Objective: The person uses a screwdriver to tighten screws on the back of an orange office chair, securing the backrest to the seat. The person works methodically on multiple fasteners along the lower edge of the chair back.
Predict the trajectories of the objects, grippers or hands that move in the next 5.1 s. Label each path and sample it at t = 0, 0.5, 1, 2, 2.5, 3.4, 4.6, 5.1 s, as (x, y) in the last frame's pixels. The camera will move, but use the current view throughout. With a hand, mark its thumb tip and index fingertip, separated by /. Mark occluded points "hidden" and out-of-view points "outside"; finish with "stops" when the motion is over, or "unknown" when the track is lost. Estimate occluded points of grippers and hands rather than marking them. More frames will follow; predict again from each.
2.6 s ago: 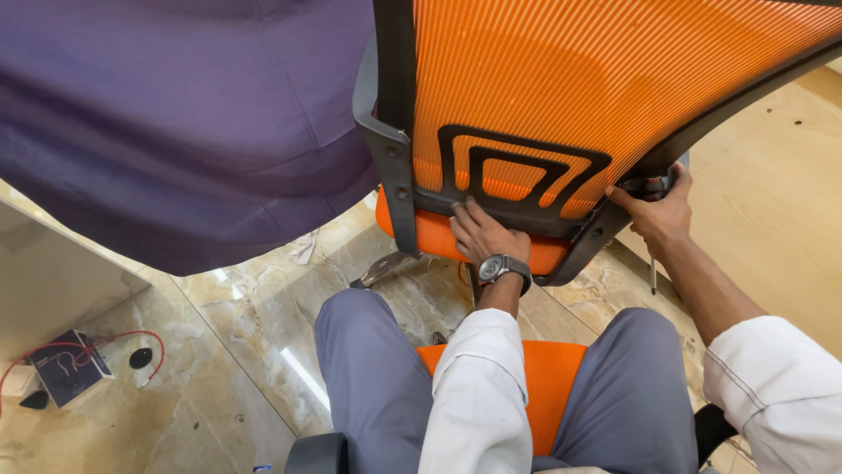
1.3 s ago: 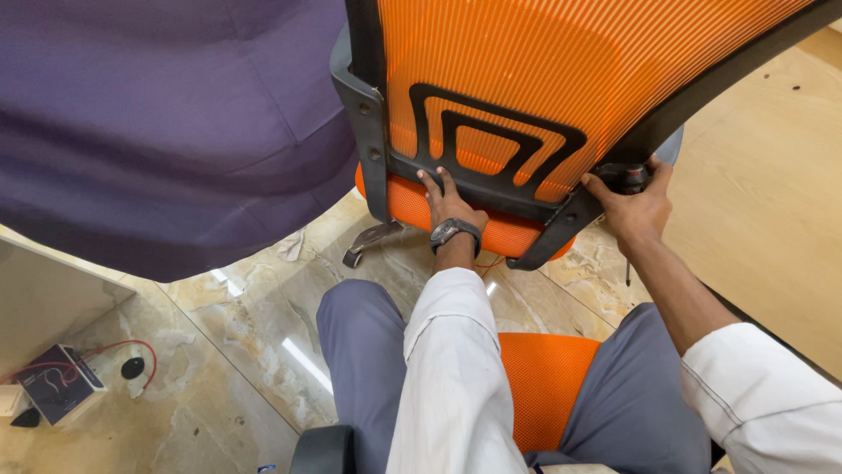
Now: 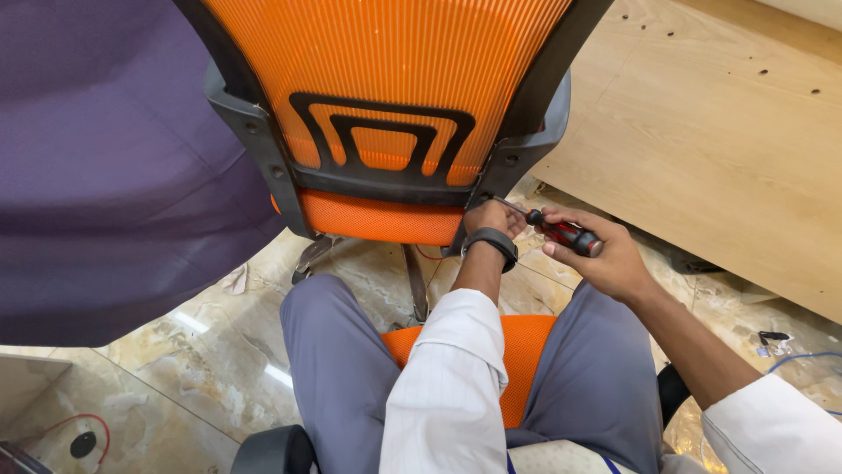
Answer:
red and black screwdriver: (555, 228) (542, 244) (552, 225) (538, 167) (533, 186) (532, 184) (541, 194) (534, 194)
left hand: (503, 205)/(513, 205) (508, 208)/(505, 220) (502, 221)/(510, 199) (537, 188)/(528, 165) (526, 203)/(524, 178) (534, 199)/(526, 176) (536, 204)/(525, 183) (539, 209)/(521, 187)
right hand: (548, 249)/(550, 222) (541, 262)/(542, 237) (550, 232)/(562, 218) (545, 175)/(560, 123) (527, 197)/(533, 151) (531, 196)/(530, 154) (537, 194)/(557, 180) (538, 184)/(554, 175)

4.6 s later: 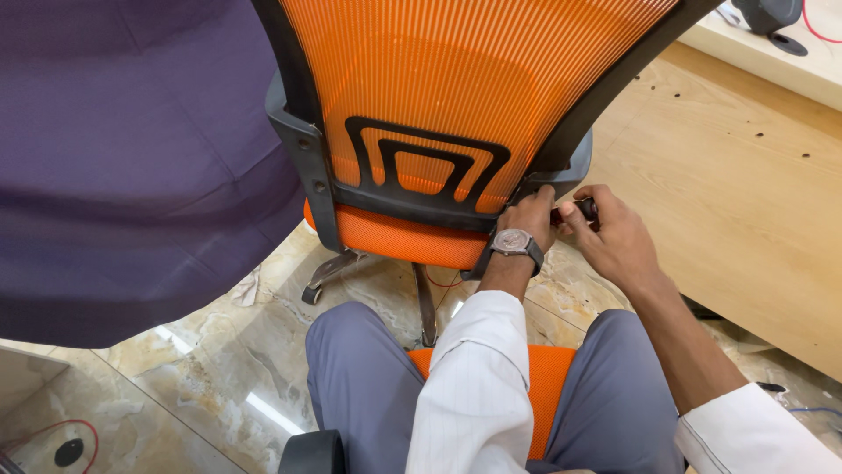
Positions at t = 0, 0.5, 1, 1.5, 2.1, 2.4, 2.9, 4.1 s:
left hand: (559, 224)/(550, 203) (563, 229)/(545, 207) (568, 227)/(560, 213) (559, 225)/(549, 211) (575, 233)/(547, 213) (569, 233)/(549, 221) (577, 233)/(547, 213) (567, 221)/(557, 206)
right hand: (565, 214)/(584, 203) (567, 205)/(581, 198) (567, 198)/(586, 191) (555, 221)/(554, 201) (571, 226)/(570, 218) (569, 212)/(569, 206) (571, 221)/(565, 196) (573, 208)/(584, 191)

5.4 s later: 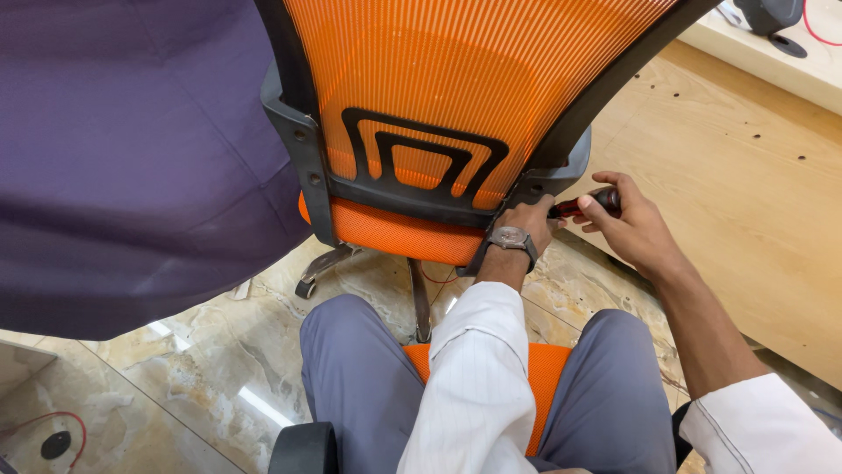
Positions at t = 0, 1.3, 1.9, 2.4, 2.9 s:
right hand: (585, 200)/(593, 181) (566, 205)/(577, 193) (577, 191)/(593, 187) (584, 207)/(589, 179) (573, 211)/(570, 193)

